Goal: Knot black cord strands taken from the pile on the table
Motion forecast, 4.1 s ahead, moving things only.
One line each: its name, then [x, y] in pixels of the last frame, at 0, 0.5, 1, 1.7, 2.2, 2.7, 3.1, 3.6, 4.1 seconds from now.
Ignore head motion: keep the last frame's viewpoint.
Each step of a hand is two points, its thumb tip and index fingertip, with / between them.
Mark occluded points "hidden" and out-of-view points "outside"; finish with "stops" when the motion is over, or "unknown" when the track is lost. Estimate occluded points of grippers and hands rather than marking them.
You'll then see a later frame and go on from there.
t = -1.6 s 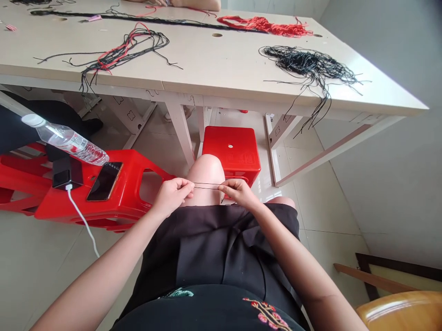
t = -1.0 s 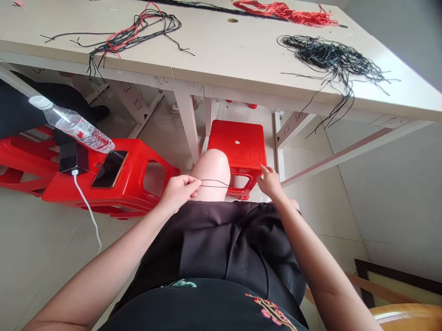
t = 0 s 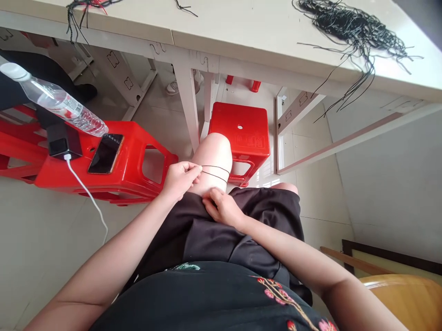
black cord strand: [216, 172] [211, 161] [212, 154] [210, 147] [210, 146] [212, 143] stops
left hand: [203, 168]/[200, 172] [206, 162]/[204, 165] [208, 153]/[206, 156] [209, 149]/[204, 152] [208, 147]/[204, 148] [209, 145]/[205, 146] [208, 145]/[204, 146] [207, 144]/[202, 147] [204, 143]/[201, 145]
right hand: [203, 203]/[202, 204] [207, 163]/[221, 146] [219, 137]/[227, 126] [218, 128]/[224, 122] [216, 121]/[224, 119] [216, 116]/[224, 116] [214, 114]/[222, 116] [211, 113]/[219, 117] [208, 110]/[212, 125]

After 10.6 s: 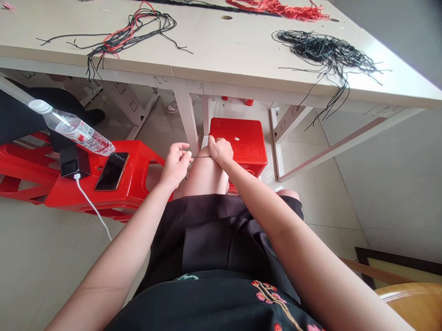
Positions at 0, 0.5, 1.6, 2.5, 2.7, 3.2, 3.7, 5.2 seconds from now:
black cord strand: [200, 156] [200, 156] [201, 157] [208, 156] [210, 156] [216, 159] [225, 164] [245, 165]
left hand: [190, 155]/[188, 147] [191, 157]/[190, 154] [188, 155]/[188, 149] [211, 159]/[212, 148] [210, 157]/[215, 147] [205, 155]/[198, 145] [226, 169]/[213, 158] [208, 162]/[193, 159]

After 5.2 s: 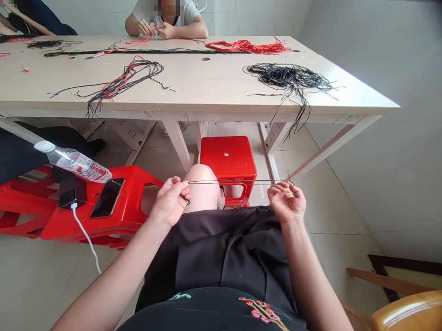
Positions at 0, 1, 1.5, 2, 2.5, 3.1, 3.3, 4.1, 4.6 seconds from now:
black cord strand: [228, 182] [215, 202] [216, 206] [218, 206] [219, 207] [216, 201] [211, 196] [209, 201] [217, 198]
left hand: [191, 183]/[178, 182] [213, 199]/[199, 196] [217, 203]/[202, 199] [219, 210]/[206, 204] [219, 211]/[208, 205] [219, 205]/[208, 199] [215, 200]/[205, 194] [208, 195]/[198, 190] [205, 195]/[202, 190]
right hand: [287, 184]/[290, 188] [219, 201]/[214, 200] [220, 205]/[216, 207] [223, 209]/[222, 214] [222, 209]/[217, 208] [219, 204]/[219, 204] [210, 210]/[213, 200] [212, 201]/[208, 200] [225, 193]/[233, 200]

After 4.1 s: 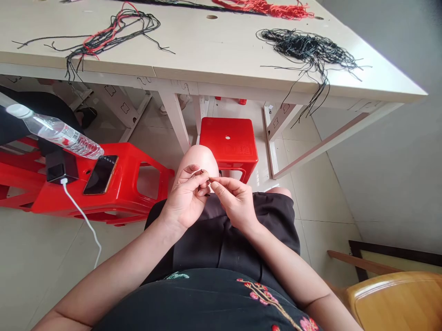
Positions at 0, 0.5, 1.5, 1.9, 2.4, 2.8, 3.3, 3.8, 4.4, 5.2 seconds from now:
black cord strand: [209, 183] [217, 180] [215, 175] [216, 175] [206, 176] [204, 177] [204, 175] [217, 174] [205, 176] [196, 166]
left hand: [208, 176]/[197, 170] [205, 176]/[201, 171] [218, 173]/[214, 177] [223, 185]/[220, 177] [210, 179]/[207, 177] [200, 180]/[199, 182] [186, 175]/[184, 179] [187, 176]/[185, 180] [188, 176]/[187, 180] [190, 168]/[189, 171]
right hand: [212, 183]/[208, 181] [226, 176]/[234, 184] [216, 182]/[212, 186] [221, 180]/[225, 192] [209, 183]/[203, 181] [201, 185]/[198, 182] [231, 168]/[228, 169] [255, 168]/[252, 169] [226, 161]/[230, 152] [204, 140]/[212, 132]

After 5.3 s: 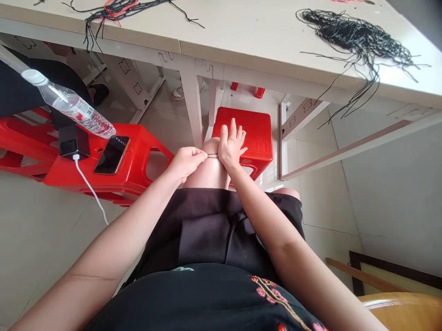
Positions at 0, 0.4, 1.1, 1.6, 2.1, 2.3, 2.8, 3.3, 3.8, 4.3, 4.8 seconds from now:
black cord strand: [213, 156] [212, 154] [213, 152] [214, 150] stops
left hand: [206, 158]/[204, 160] [206, 156]/[204, 158] [207, 153]/[205, 155] [208, 152]/[205, 154] [208, 150]/[205, 152] stops
right hand: [223, 128]/[231, 121] [224, 120]/[228, 119] [226, 112]/[220, 129] [226, 110]/[219, 128] [229, 107]/[221, 125] [230, 108]/[222, 125] [228, 110]/[222, 127] [228, 109]/[223, 128] [228, 109]/[222, 128] [229, 110]/[222, 130] [227, 107]/[220, 126]

